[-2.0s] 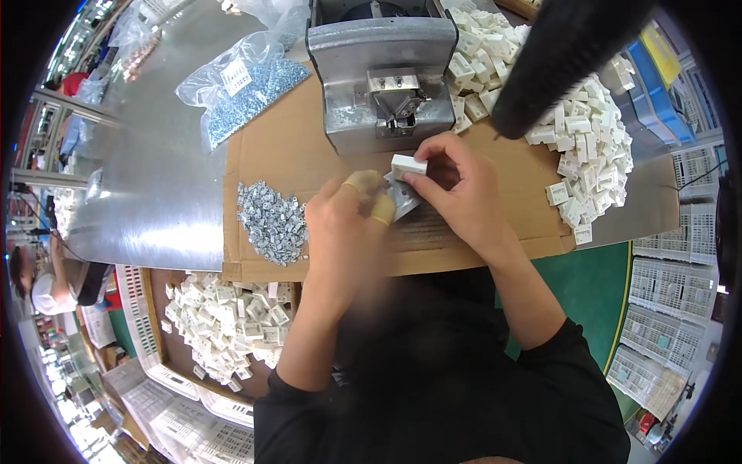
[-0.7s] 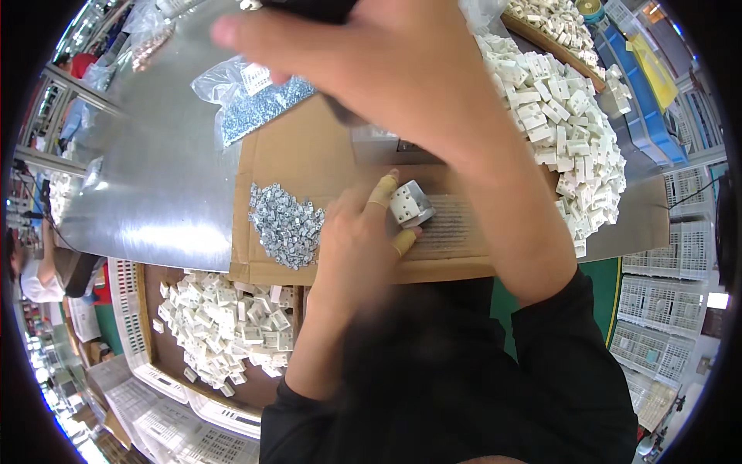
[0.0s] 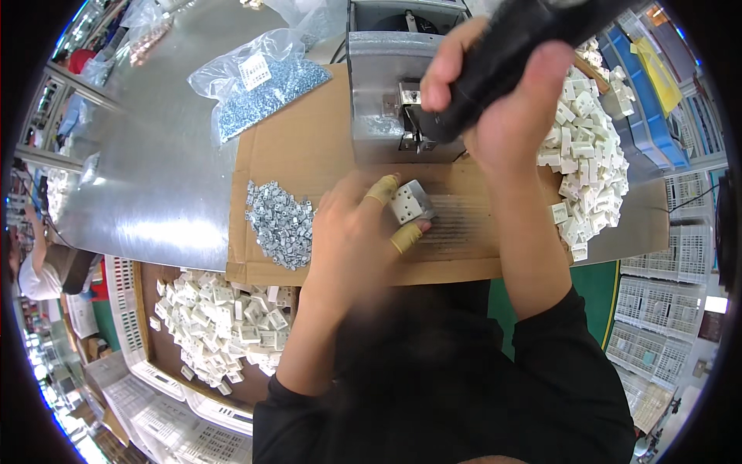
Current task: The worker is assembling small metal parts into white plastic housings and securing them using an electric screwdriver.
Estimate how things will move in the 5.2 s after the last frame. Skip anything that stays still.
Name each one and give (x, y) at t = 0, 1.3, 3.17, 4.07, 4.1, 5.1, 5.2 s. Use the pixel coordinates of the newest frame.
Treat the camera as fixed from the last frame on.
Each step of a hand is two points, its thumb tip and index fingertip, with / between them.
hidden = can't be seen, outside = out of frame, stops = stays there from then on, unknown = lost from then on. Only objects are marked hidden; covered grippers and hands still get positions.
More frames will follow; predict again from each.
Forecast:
black electric screwdriver: (516, 52) (582, 58) (582, 58) (582, 58) (582, 58) (557, 71) (552, 86)
white plastic housing: (406, 204) (358, 253) hidden hidden hidden hidden hidden
white plastic housing: hidden hidden (448, 189) (409, 212) stops
left hand: (418, 220)/(396, 182) (358, 255)/(322, 254) (396, 209)/(391, 196) (400, 250)/(384, 187) (407, 250)/(390, 187) (419, 228)/(399, 188) (418, 229)/(397, 192)
right hand: (589, 73)/(454, 66) (570, 167)/(562, 99) (447, 191)/(447, 167) (342, 176)/(354, 88) (290, 153)/(317, 36) (605, 125)/(462, 100) (587, 146)/(455, 123)

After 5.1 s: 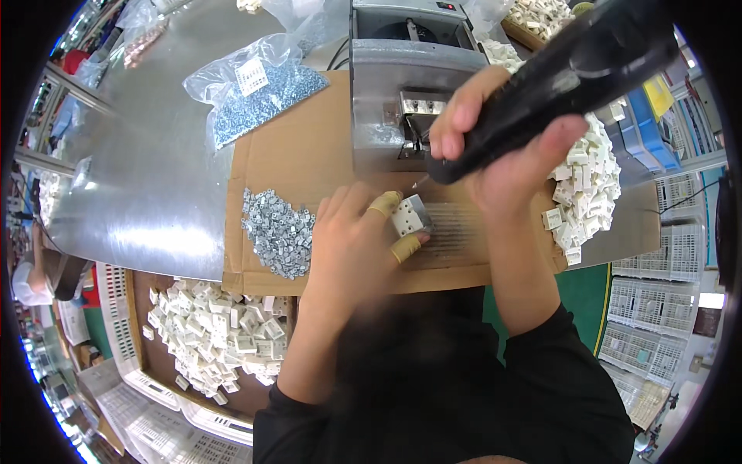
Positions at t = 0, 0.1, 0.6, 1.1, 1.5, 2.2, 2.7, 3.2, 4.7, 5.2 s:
black electric screwdriver: (556, 84) (551, 97) (470, 79) (560, 82) (604, 70) (604, 70) (604, 70) (604, 70) (539, 102) (562, 120)
white plastic housing: (407, 217) (408, 218) (408, 225) (380, 246) hidden hidden hidden hidden hidden hidden
white plastic housing: hidden hidden hidden hidden (480, 156) (465, 198) (420, 196) (407, 213) stops
small metal clip: hidden hidden hidden hidden hidden (239, 188) (401, 207) hidden hidden hidden
left hand: (417, 236)/(397, 197) (416, 237)/(395, 201) (415, 231)/(390, 221) (388, 247)/(348, 230) (204, 271)/(194, 265) (251, 193)/(247, 189) (400, 218)/(395, 207) (387, 229)/(377, 190) (415, 228)/(397, 194) (418, 230)/(396, 196)
right hand: (604, 138)/(464, 111) (587, 158)/(457, 133) (448, 150)/(414, 84) (527, 124)/(517, 81) (482, 169)/(484, 158) (464, 206)/(463, 180) (424, 207)/(422, 184) (410, 233)/(409, 212) (589, 152)/(491, 49) (625, 168)/(527, 44)

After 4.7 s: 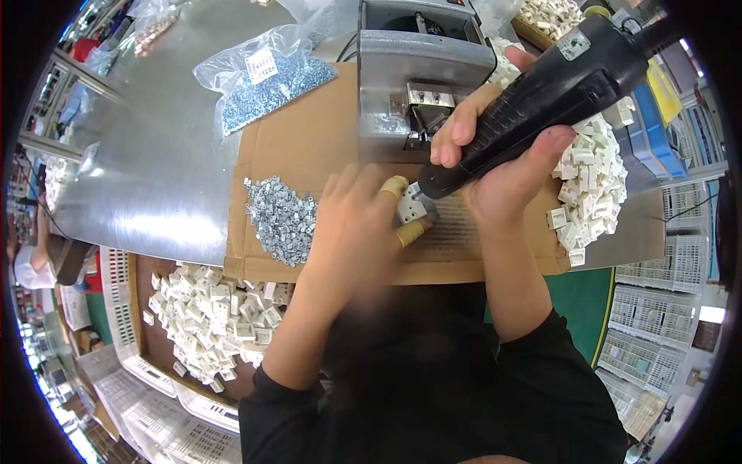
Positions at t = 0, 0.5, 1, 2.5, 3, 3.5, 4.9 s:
black electric screwdriver: (545, 99) (568, 117) (562, 120) (486, 77) (451, 80) (575, 55) (575, 55)
white plastic housing: (410, 205) (412, 206) (413, 206) (412, 206) (425, 209) (336, 260) hidden
left hand: (417, 220)/(400, 185) (420, 222)/(399, 186) (420, 221)/(405, 186) (424, 218)/(391, 191) (437, 213)/(399, 211) (349, 259)/(308, 264) (294, 218)/(293, 209)
right hand: (592, 142)/(496, 41) (629, 161)/(532, 37) (615, 161)/(523, 46) (543, 125)/(430, 31) (448, 125)/(383, 79) (633, 182)/(589, 99) (516, 118)/(534, 102)

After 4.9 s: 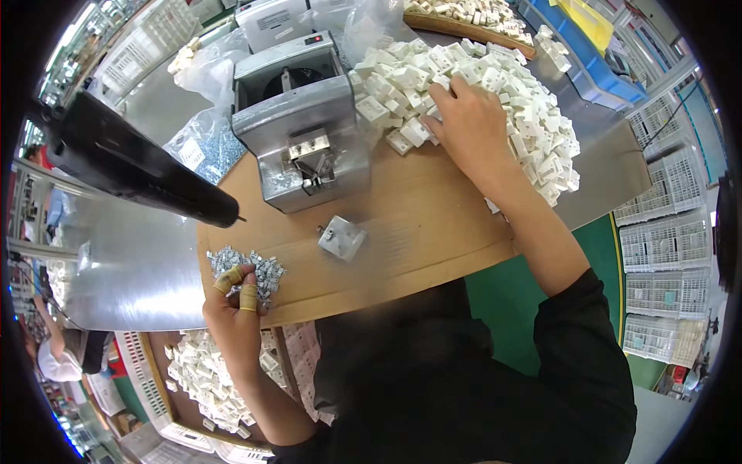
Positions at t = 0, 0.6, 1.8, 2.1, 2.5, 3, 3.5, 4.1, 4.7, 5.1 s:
black electric screwdriver: (133, 162) (133, 162) (133, 162) (133, 162) (396, 26) (412, 25) (392, 54) (429, 79) (422, 65) (424, 64)
white plastic housing: hidden hidden (337, 229) (324, 242) (340, 235) stops
small metal clip: (247, 270) (321, 231) hidden hidden hidden hidden hidden hidden hidden hidden
left hand: (251, 276)/(250, 268) (322, 232)/(317, 228) (332, 242)/(321, 230) (339, 275)/(317, 238) (351, 257)/(322, 214) (351, 248)/(328, 222) stops
right hand: (427, 117)/(438, 94) (441, 108)/(449, 102) (349, 243)/(342, 221) (350, 249)/(341, 227) (224, 63)/outside (265, 56)/outside (442, 33)/(301, 96) (514, 120)/outside (509, 101)/outside (506, 97)/outside

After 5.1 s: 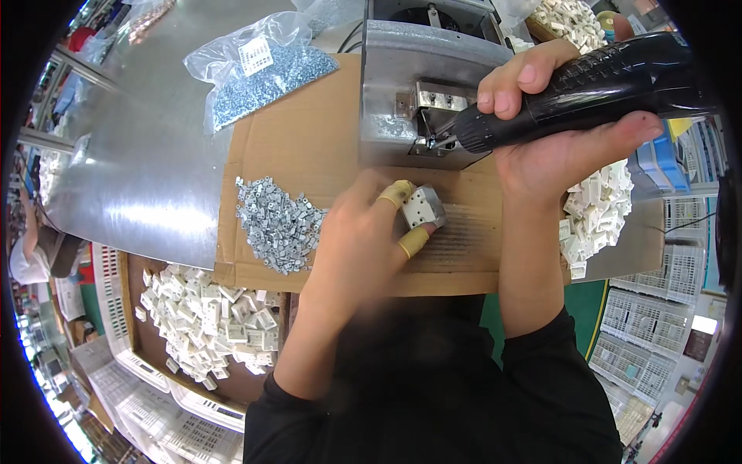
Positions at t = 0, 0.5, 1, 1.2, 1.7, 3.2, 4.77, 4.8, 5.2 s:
black electric screwdriver: (591, 90) (594, 105) (609, 163) (618, 171) (609, 176) (533, 106) (289, 41) stops
white plastic housing: hidden hidden hidden hidden hidden hidden (506, 184) (506, 185) (461, 198)
small metal clip: hidden hidden hidden hidden hidden hidden (245, 180) (245, 180) (310, 185)
left hand: (418, 226)/(404, 187) (423, 218)/(403, 175) (418, 206)/(414, 189) (422, 214)/(416, 196) (431, 222)/(420, 206) (431, 231)/(401, 212) (234, 186)/(238, 174) (234, 185)/(238, 174) (362, 209)/(356, 195)
right hand: (669, 182)/(614, 18) (668, 169)/(590, 14) (678, 256)/(646, 51) (682, 263)/(656, 57) (681, 268)/(656, 58) (604, 174)/(475, 35) (511, 195)/(519, 188) (510, 197)/(518, 188) (466, 203)/(465, 180)

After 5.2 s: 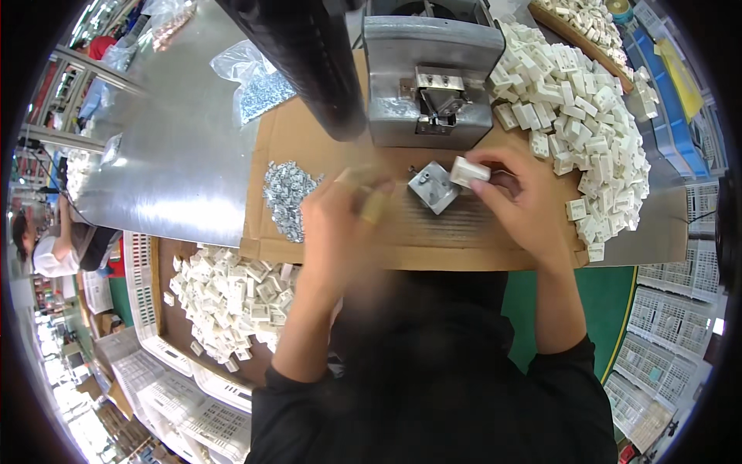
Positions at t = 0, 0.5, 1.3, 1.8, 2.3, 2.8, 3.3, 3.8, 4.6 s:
black electric screwdriver: (304, 52) (304, 52) (304, 52) (446, 3) (555, 32) (575, 43) (599, 77) (585, 81) (478, 75)
white plastic housing: (470, 174) (444, 167) (427, 184) (435, 189) (430, 187) (430, 185) (439, 192) (427, 183) hidden
small metal clip: (331, 168) (426, 177) hidden hidden hidden hidden hidden hidden hidden
left hand: (378, 187)/(372, 174) (422, 185)/(417, 174) (415, 214)/(412, 162) (440, 210)/(425, 160) (439, 201)/(419, 164) (440, 196)/(420, 157) (439, 163)/(434, 144) (436, 189)/(415, 155) (459, 189)/(422, 175)
right hand: (477, 181)/(475, 159) (449, 174)/(448, 153) (438, 215)/(435, 194) outside (650, 67)/(507, 16) (660, 101)/(522, 40) (684, 165)/(544, 39) (659, 155)/(538, 41) (512, 33)/(444, 63)

